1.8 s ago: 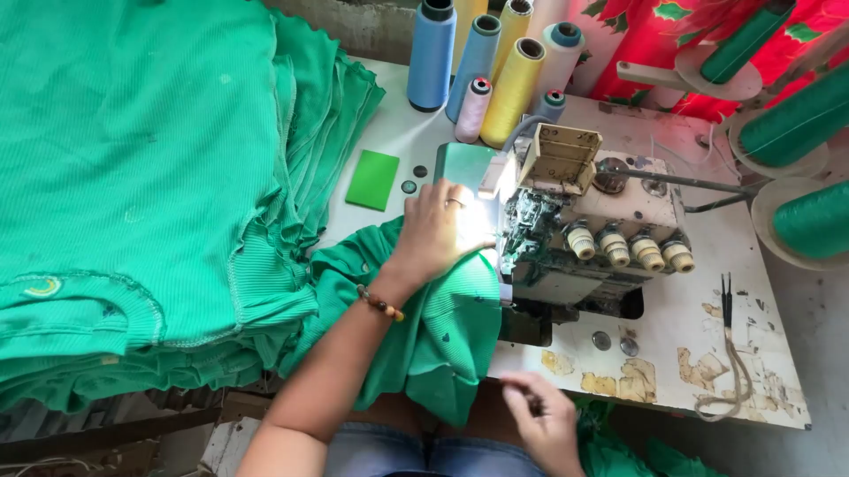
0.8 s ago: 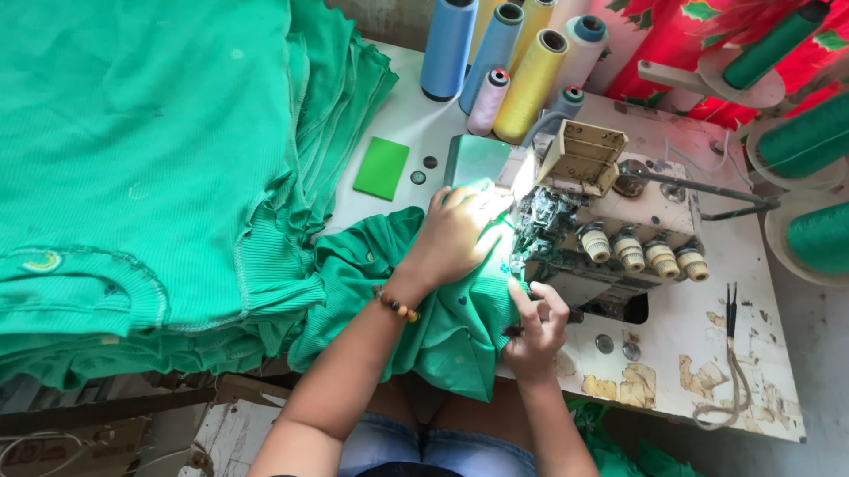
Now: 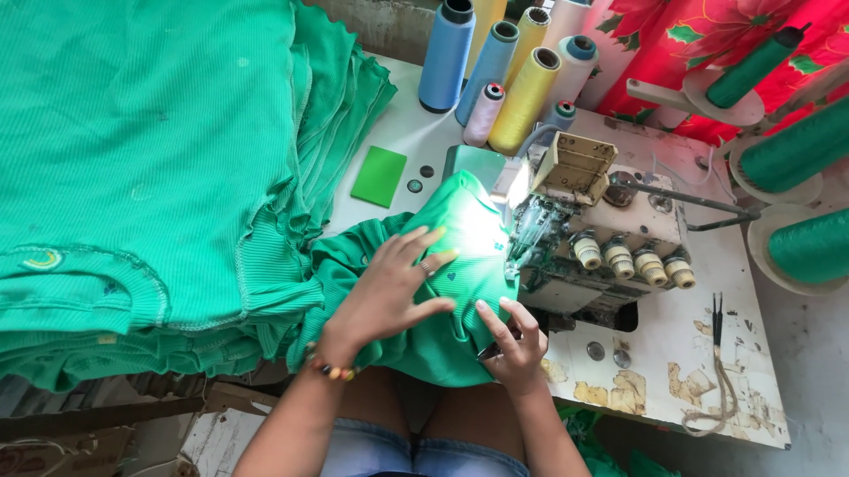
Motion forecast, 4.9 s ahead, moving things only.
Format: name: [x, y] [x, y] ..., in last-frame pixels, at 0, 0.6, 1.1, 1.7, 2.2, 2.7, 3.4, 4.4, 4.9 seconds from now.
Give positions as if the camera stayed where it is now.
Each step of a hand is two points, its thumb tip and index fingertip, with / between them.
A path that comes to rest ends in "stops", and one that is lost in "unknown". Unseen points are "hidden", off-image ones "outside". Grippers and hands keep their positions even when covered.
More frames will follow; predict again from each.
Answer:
green ribbed garment: [424, 285] [413, 257] [406, 298] [414, 284] [411, 279] [410, 276] [414, 271] stops
pink thread snips: [490, 351] [493, 350] [501, 343] stops
left hand: [455, 306]/[454, 254] [380, 292]/[391, 275] [365, 420]/[376, 434] [361, 285]/[357, 255] [362, 286]/[345, 267] [352, 283]/[345, 269] [351, 280]/[342, 269] [355, 279]/[344, 269] [347, 278]/[340, 267]
right hand: [491, 320]/[477, 303] [494, 320]/[480, 307] [516, 315]/[494, 299] [499, 311]/[495, 299] [518, 321]/[498, 298] [514, 321]/[502, 299] [517, 321]/[500, 301] [514, 319]/[500, 298] [505, 313]/[500, 297]

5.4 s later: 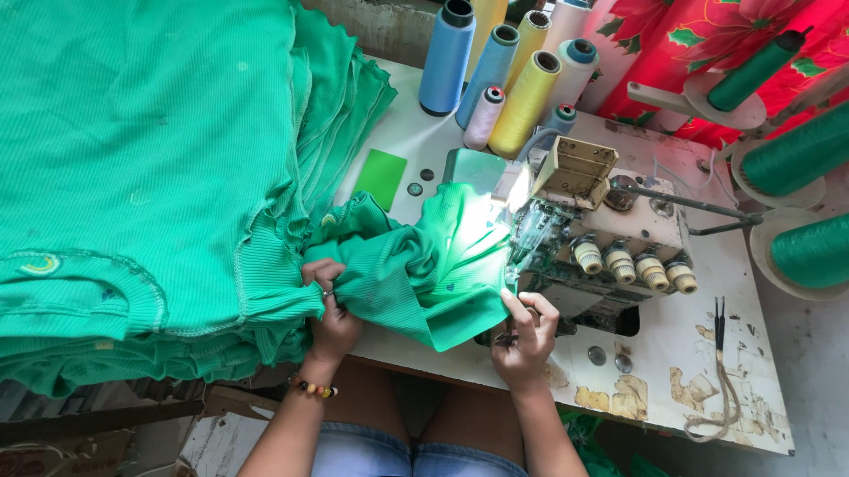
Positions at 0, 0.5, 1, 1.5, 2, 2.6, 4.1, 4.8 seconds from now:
green ribbed garment: [414, 268] [421, 259] [425, 283] [416, 272] [416, 266] [417, 262] [416, 259] [423, 276]
left hand: [356, 285]/[343, 280] [414, 299]/[408, 296] [456, 454]/[447, 451] [463, 406]/[446, 397] [478, 377]/[462, 374] [494, 354]/[487, 346] [382, 337]/[401, 334] [490, 432]/[475, 427]

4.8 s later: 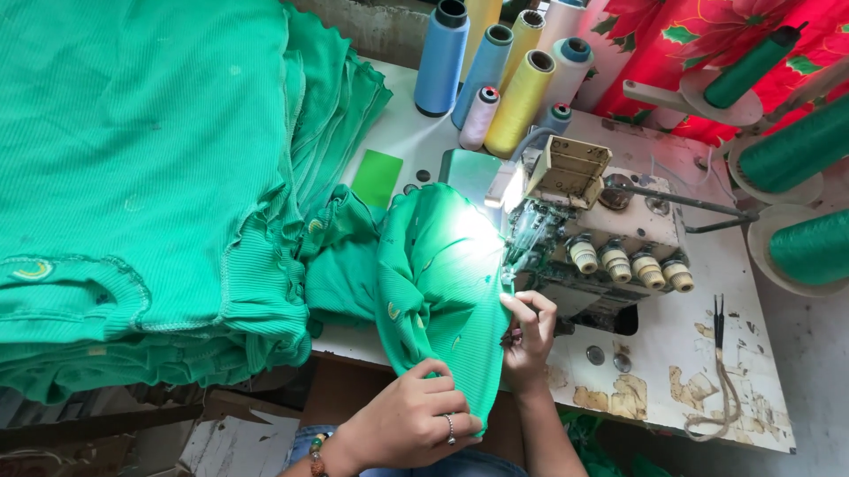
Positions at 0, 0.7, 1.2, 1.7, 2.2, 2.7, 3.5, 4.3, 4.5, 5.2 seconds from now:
green ribbed garment: [418, 278] [416, 266] [411, 261] [411, 261] [405, 256] [394, 253] [379, 255] [415, 289] [416, 291] [375, 268]
pink thread snips: hidden hidden hidden [515, 341] [516, 339] [522, 341] [501, 261] [682, 368] stops
left hand: [486, 433]/[471, 428] [488, 377]/[469, 388] [487, 363]/[491, 344] [474, 348]/[476, 365] [483, 325]/[490, 332] [499, 266]/[479, 266] [465, 253]/[456, 234] [402, 210]/[367, 166] [381, 220]/[374, 214] [297, 314]/[315, 300]
right hand: [493, 318]/[504, 298] [501, 318]/[502, 304] [505, 322]/[501, 306] [511, 319]/[503, 305] [504, 319]/[507, 306] [500, 321]/[517, 317] [501, 277]/[520, 261] [637, 382]/[668, 361] [553, 439]/[542, 395] [418, 288]/[413, 261]

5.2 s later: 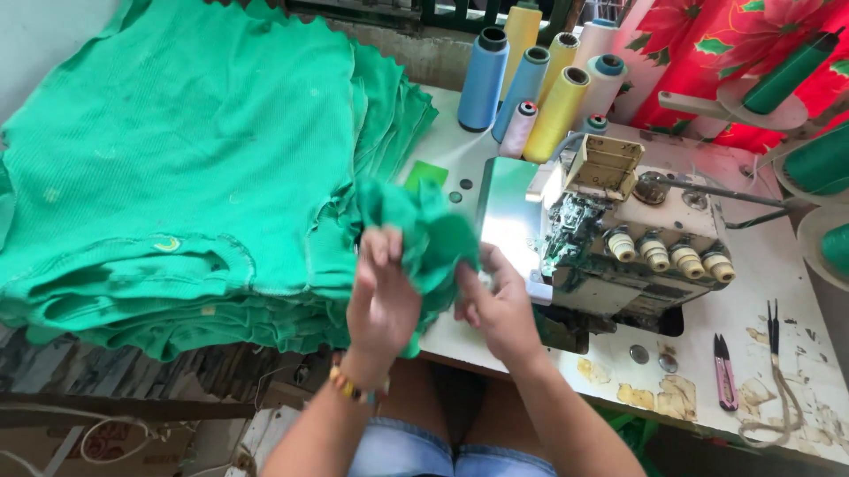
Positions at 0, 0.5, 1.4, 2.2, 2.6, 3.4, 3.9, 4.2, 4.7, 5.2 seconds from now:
green ribbed garment: [424, 245] [418, 283] [427, 290] [457, 291] [460, 287] [461, 284] [468, 276] [469, 283] [465, 293] [469, 280]
left hand: [363, 275]/[375, 269] [411, 324]/[396, 289] [378, 324]/[408, 296] [523, 255]/[500, 197] [528, 257]/[515, 252] [547, 242]/[541, 212] [533, 219]/[526, 204] [510, 291]/[497, 256] [536, 266]/[524, 261] [466, 287]/[522, 274]
right hand: [460, 266]/[455, 248] [470, 337]/[459, 315] [504, 324]/[503, 330] [544, 289]/[542, 311] [551, 290]/[560, 292] [553, 289]/[564, 282] [557, 278]/[559, 278] [552, 286]/[548, 280] [525, 281]/[534, 262] [570, 323]/[558, 318]

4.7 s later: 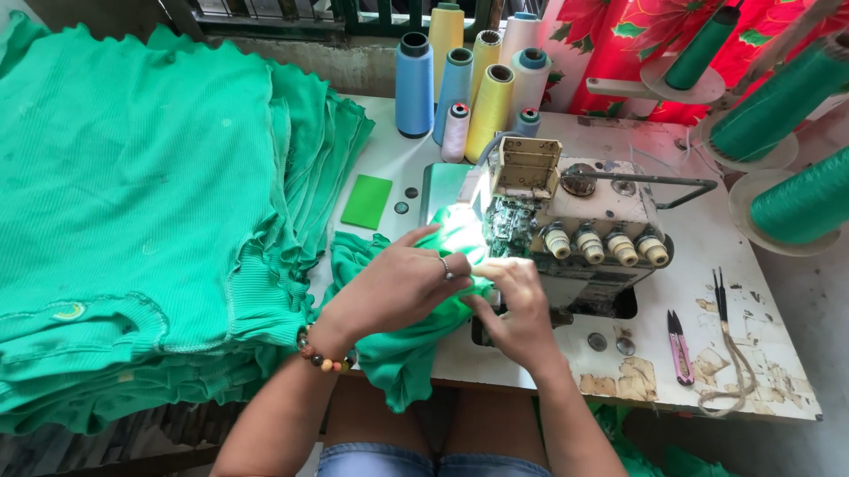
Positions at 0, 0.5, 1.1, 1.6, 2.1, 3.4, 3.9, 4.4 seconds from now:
green ribbed garment: [405, 318] [412, 301] [399, 291] [401, 288] [398, 280] [402, 274] [398, 282] [398, 273]
left hand: [467, 284]/[456, 279] [411, 308]/[464, 288] [456, 321]/[481, 294] [455, 297]/[464, 300] [460, 279]/[467, 280] [492, 362]/[460, 356] [455, 281]/[460, 280] [465, 308]/[458, 274]
right hand: [468, 295]/[473, 274] [515, 333]/[504, 328] [492, 343]/[495, 333] [494, 349]/[495, 336] [491, 327]/[495, 315] [470, 343]/[478, 327] [470, 335]/[465, 332] [489, 314]/[477, 305]

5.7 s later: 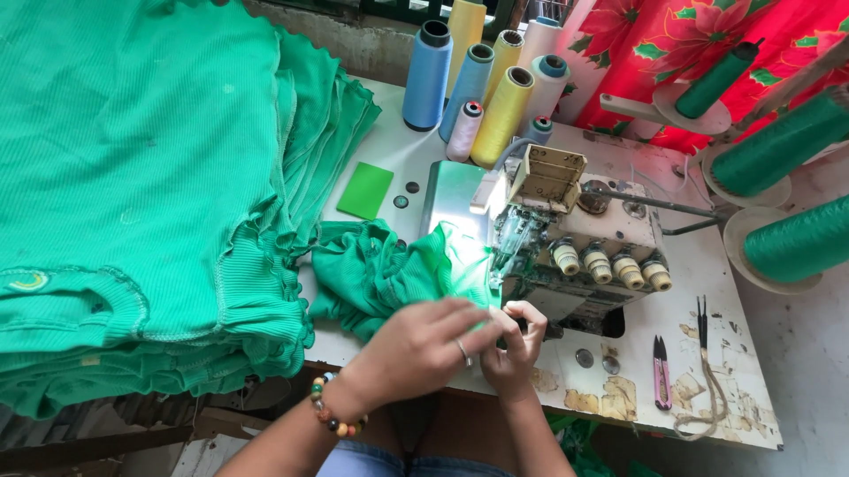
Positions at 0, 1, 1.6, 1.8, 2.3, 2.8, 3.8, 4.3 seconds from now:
green ribbed garment: [398, 278] [402, 288] [387, 290] [400, 289] [401, 293] [400, 290] [376, 292] [367, 292]
left hand: [474, 332]/[500, 325] [474, 361]/[461, 371] [470, 308]/[459, 282] [423, 281]/[412, 275] [476, 381]/[468, 391] [473, 349]/[473, 358] [480, 268]/[470, 260] [444, 261]/[444, 241]
right hand: [489, 323]/[491, 309] [485, 326]/[490, 308] [485, 323]/[482, 317] [481, 318]/[486, 305] [492, 323]/[491, 301] [487, 321]/[490, 308] [537, 324]/[545, 316] [675, 378]/[663, 374]

